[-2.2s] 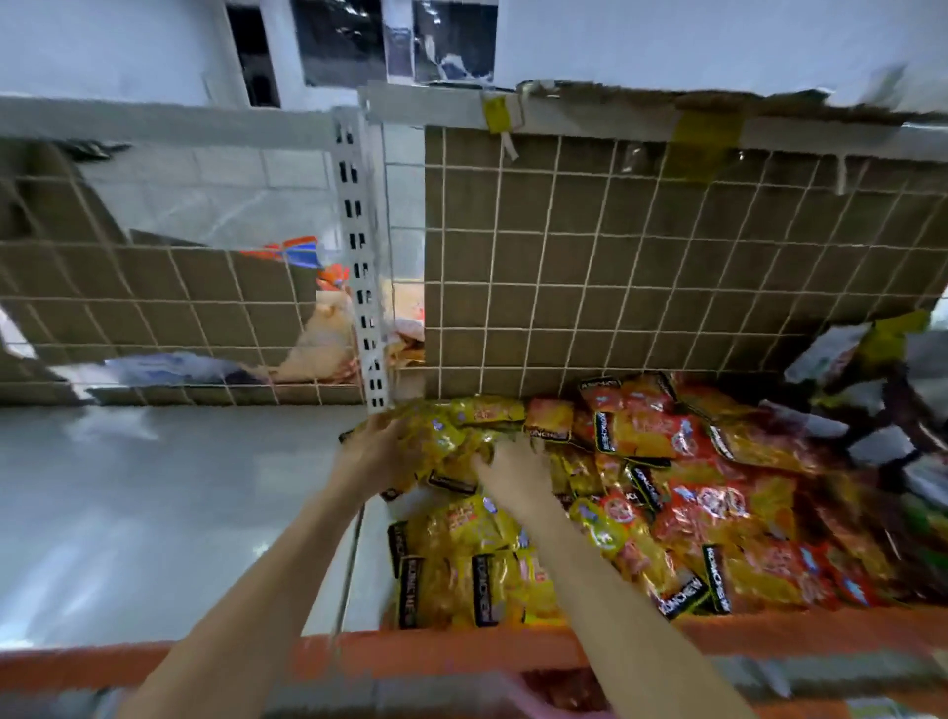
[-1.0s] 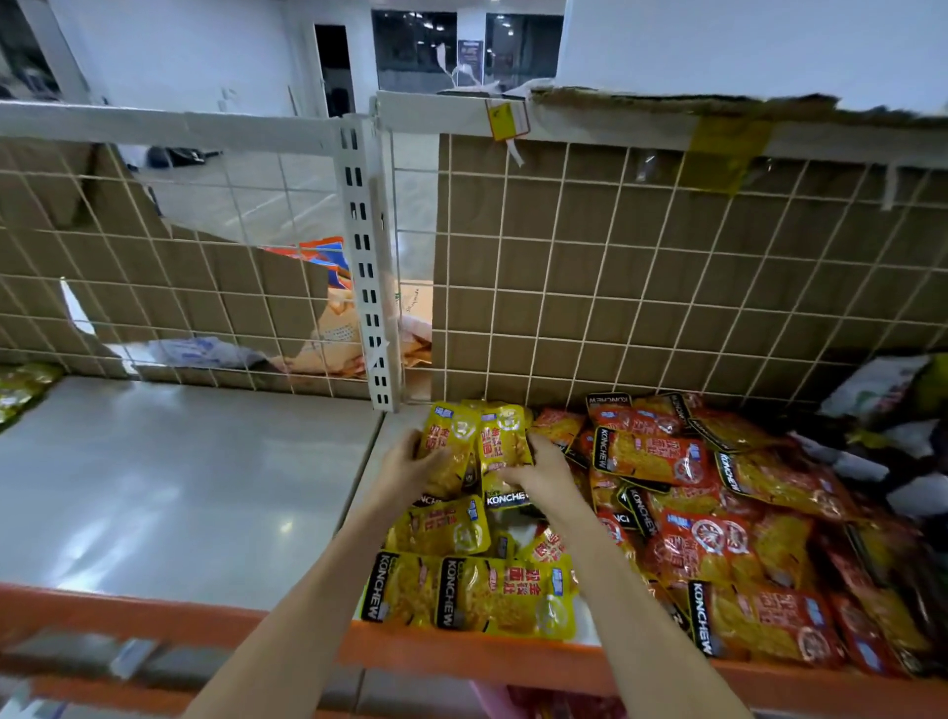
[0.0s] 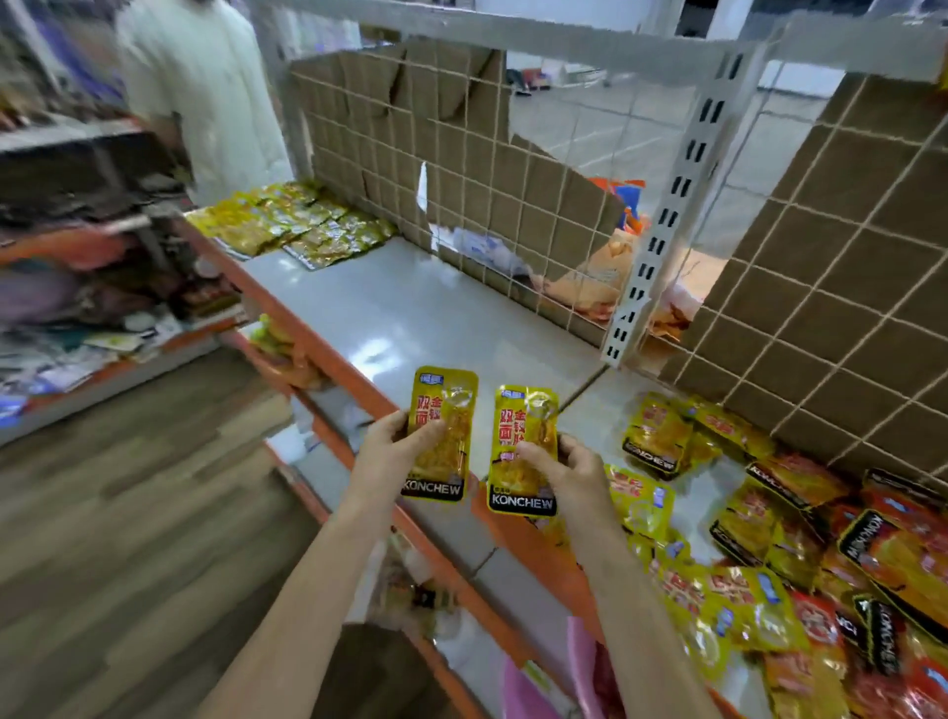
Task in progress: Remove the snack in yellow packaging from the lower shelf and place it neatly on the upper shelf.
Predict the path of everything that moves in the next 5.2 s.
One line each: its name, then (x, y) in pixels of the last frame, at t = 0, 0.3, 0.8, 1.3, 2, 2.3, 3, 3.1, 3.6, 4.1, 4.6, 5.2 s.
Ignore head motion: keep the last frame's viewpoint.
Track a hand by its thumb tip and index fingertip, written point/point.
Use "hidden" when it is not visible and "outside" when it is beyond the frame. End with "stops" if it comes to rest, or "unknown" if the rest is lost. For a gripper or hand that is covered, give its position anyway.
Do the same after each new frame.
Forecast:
yellow KONCHEW snack packet: (440, 433) (302, 433) (152, 379) (205, 291) (310, 271) (311, 278) (305, 272) (305, 276) (299, 269) (306, 273) (306, 262) (306, 262)
yellow KONCHEW snack packet: (523, 449) (388, 427) (220, 360) (256, 273) (283, 242) (260, 224) (260, 226) (257, 222) (258, 223) (256, 221) hidden hidden
left hand: (443, 423)/(445, 420) (296, 421)/(300, 421) (126, 360)/(130, 356) (179, 274)/(188, 271) (289, 243)/(297, 226) (285, 266)/(302, 255) (272, 260)/(296, 264) (275, 251)/(290, 261) (267, 251)/(294, 251) (269, 268)/(298, 264) (275, 268)/(296, 258) (261, 491)/(297, 489)
right hand: (516, 444)/(514, 438) (383, 423)/(381, 418) (208, 355)/(213, 350) (253, 272)/(254, 267) (303, 260)/(318, 255) (297, 259)/(304, 255) (299, 255)/(329, 238) (288, 258)/(319, 242) (284, 262)/(309, 250) (285, 261)/(306, 261) (291, 274)/(317, 265) (222, 560)/(259, 568)

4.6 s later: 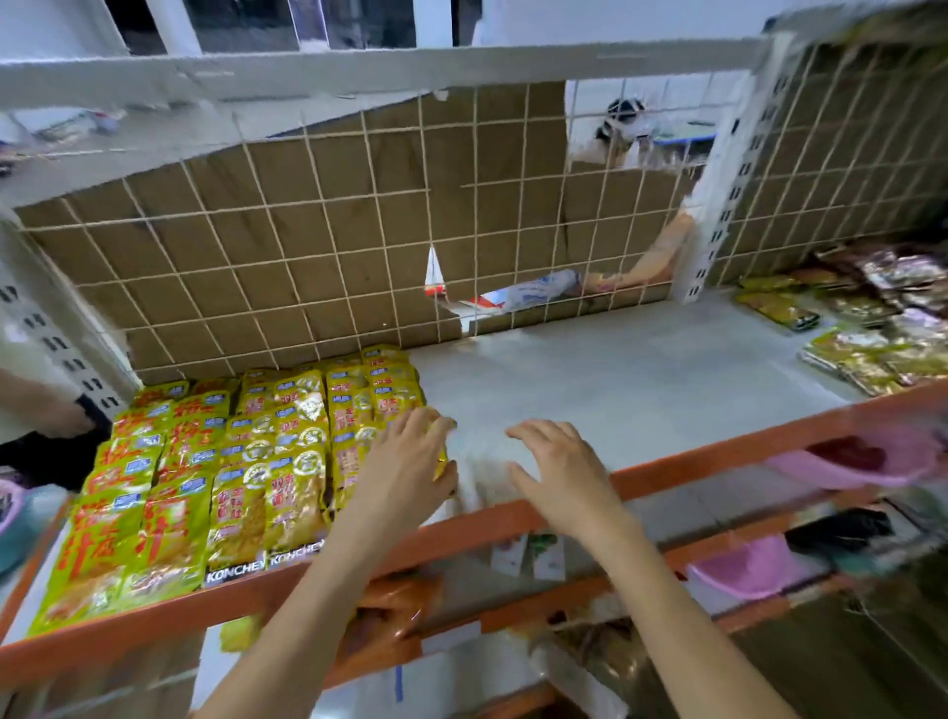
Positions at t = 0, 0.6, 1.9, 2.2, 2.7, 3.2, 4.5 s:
yellow KONCHEW snack packet: hidden hidden (788, 309) (785, 308) (792, 303) (834, 290) (929, 583)
yellow KONCHEW snack packet: hidden hidden (802, 298) (786, 304) (795, 303) (882, 278) (871, 481)
left hand: (445, 480)/(445, 446) (888, 585)/(865, 554) (775, 296)/(765, 305) (798, 310)/(779, 300) (793, 308)/(788, 309) (837, 286)/(823, 288) (928, 571)/(921, 566)
right hand: (507, 455)/(505, 421) outside (805, 298)/(800, 304) (784, 301)/(789, 295) (799, 304)/(787, 305) (877, 265)/(884, 260) (869, 474)/(845, 461)

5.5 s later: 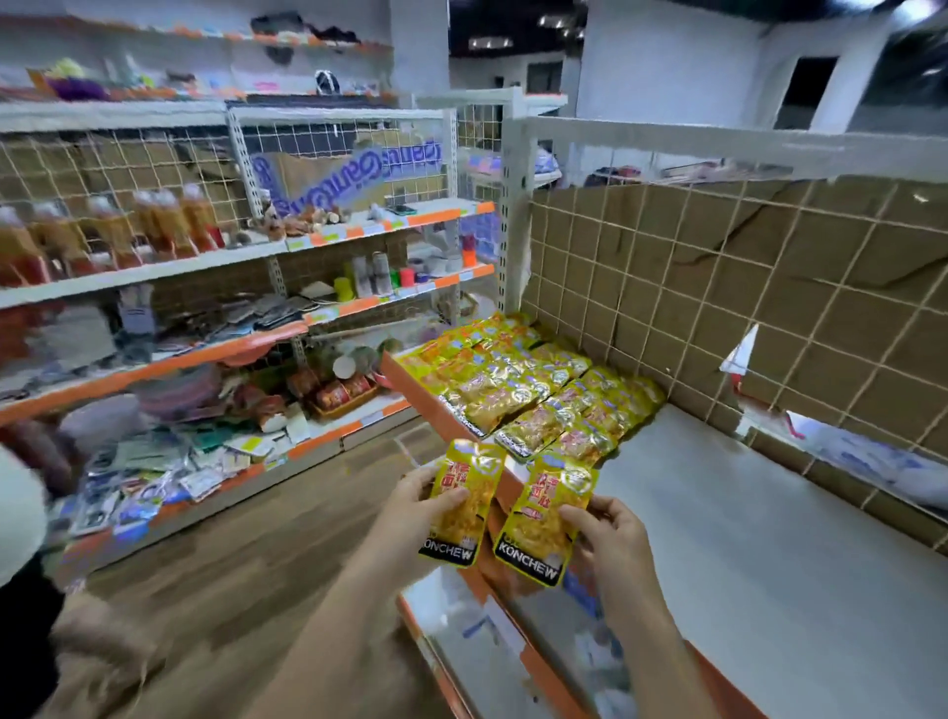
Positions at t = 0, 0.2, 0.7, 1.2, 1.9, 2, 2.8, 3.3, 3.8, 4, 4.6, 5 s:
yellow KONCHEW snack packet: (462, 503) (494, 451) (531, 447) (536, 439) (533, 439) (535, 441) stops
yellow KONCHEW snack packet: (545, 517) (559, 478) (562, 471) (562, 463) (561, 464) (563, 465) (567, 454) stops
left hand: (467, 495)/(472, 481) (502, 429)/(497, 409) (533, 420)/(528, 407) (523, 441)/(532, 391) (531, 437)/(553, 399) (531, 439)/(555, 403) (535, 510)/(563, 475) outside unknown
right hand: (556, 515)/(565, 508) (566, 476)/(580, 468) (569, 470)/(591, 453) (574, 449)/(599, 435) (539, 472)/(550, 448) (547, 466)/(556, 446) (585, 527)/(632, 503) outside unknown

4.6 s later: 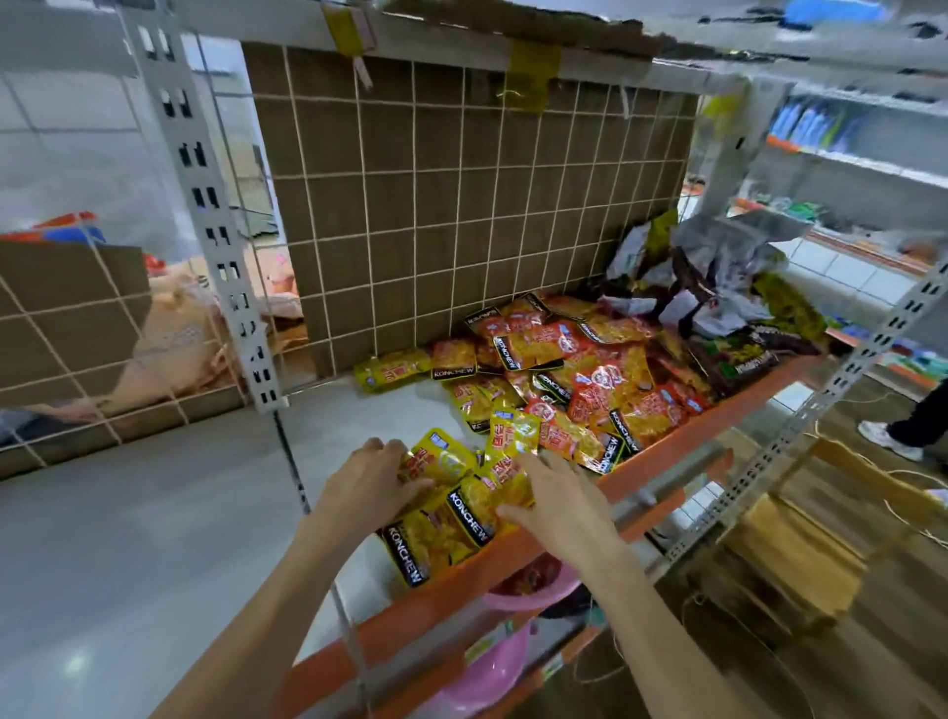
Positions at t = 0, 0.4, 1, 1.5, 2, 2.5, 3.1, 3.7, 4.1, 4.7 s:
yellow KONCHEW snack packet: (427, 465) (408, 434) (411, 406) (397, 411) (348, 487) outside hidden hidden hidden outside
yellow KONCHEW snack packet: (510, 445) (458, 444) (467, 405) (464, 393) (426, 429) (285, 617) outside hidden hidden outside
left hand: (433, 473)/(401, 451) (417, 432)/(382, 436) (419, 404)/(390, 406) (397, 404)/(392, 401) (345, 475)/(344, 468) outside unknown
right hand: (495, 498)/(514, 446) (456, 435)/(446, 410) (461, 418)/(473, 351) (469, 399)/(465, 385) (422, 443)/(418, 424) (278, 621)/(271, 608) outside unknown

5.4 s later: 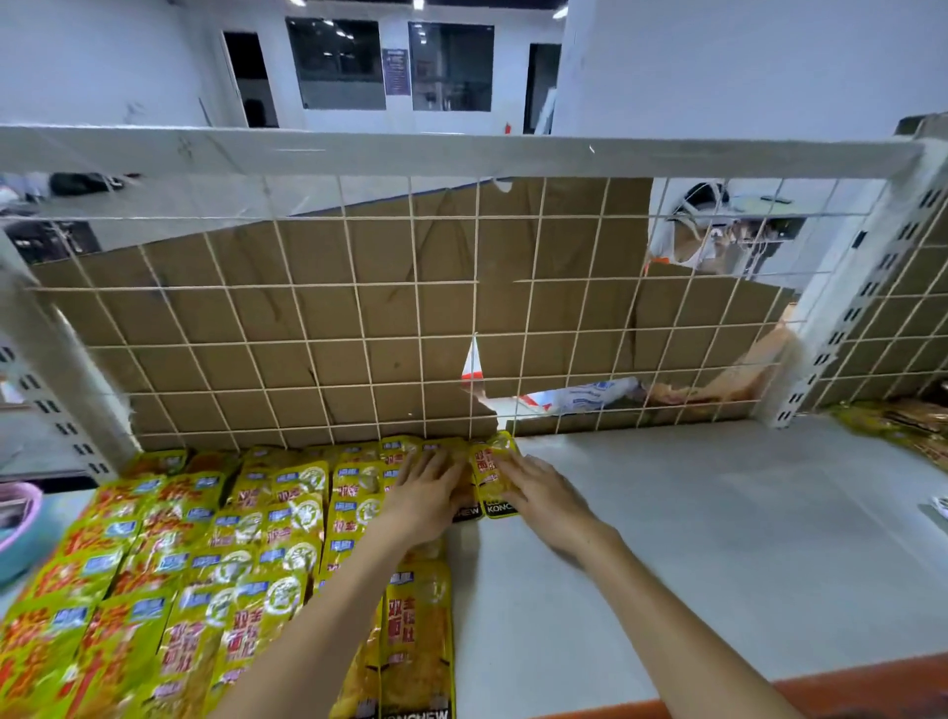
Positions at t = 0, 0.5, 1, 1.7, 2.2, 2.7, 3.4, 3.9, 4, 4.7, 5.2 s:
left hand: (468, 487)/(464, 448) (468, 488)/(463, 448) (461, 476)/(457, 443) outside outside outside outside/(893, 431) outside/(902, 441) outside/(904, 441) outside outside
right hand: (500, 486)/(492, 451) (498, 481)/(494, 450) (513, 484)/(517, 458) outside outside outside outside outside outside outside outside

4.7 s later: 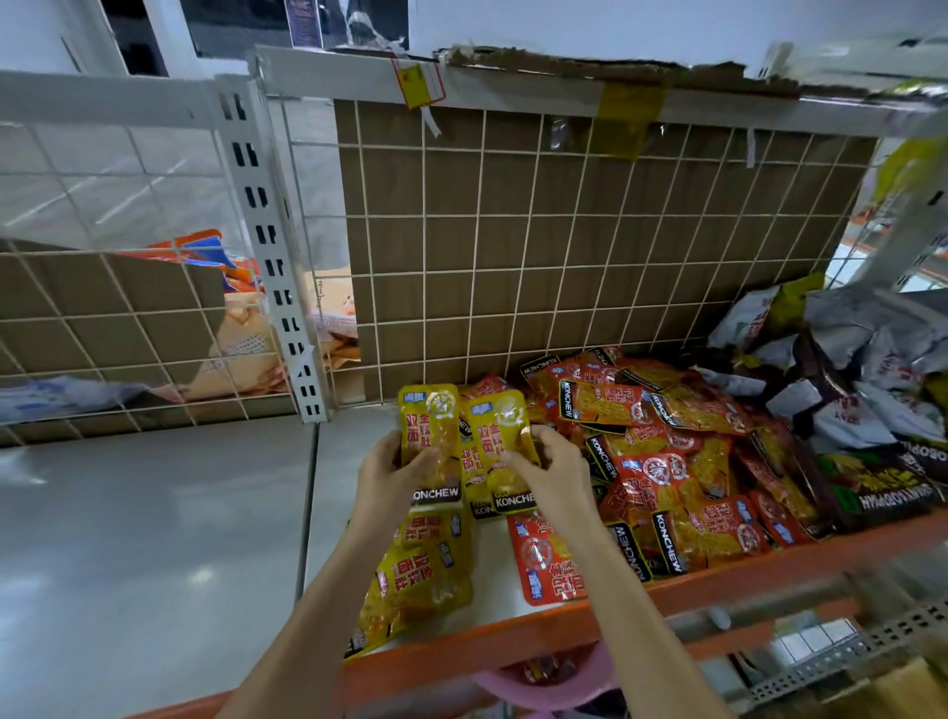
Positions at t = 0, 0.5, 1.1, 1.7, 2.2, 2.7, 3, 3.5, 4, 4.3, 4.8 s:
yellow KONCHEW snack packet: (430, 443) (444, 468) outside hidden hidden outside outside outside outside outside outside
yellow KONCHEW snack packet: (504, 449) (532, 463) (286, 653) outside outside outside outside outside outside outside outside
left hand: (436, 446)/(436, 443) (449, 471)/(449, 463) outside unknown
right hand: (503, 449)/(508, 439) (526, 458)/(537, 450) (278, 646)/(274, 634) outside outside outside outside outside outside outside outside

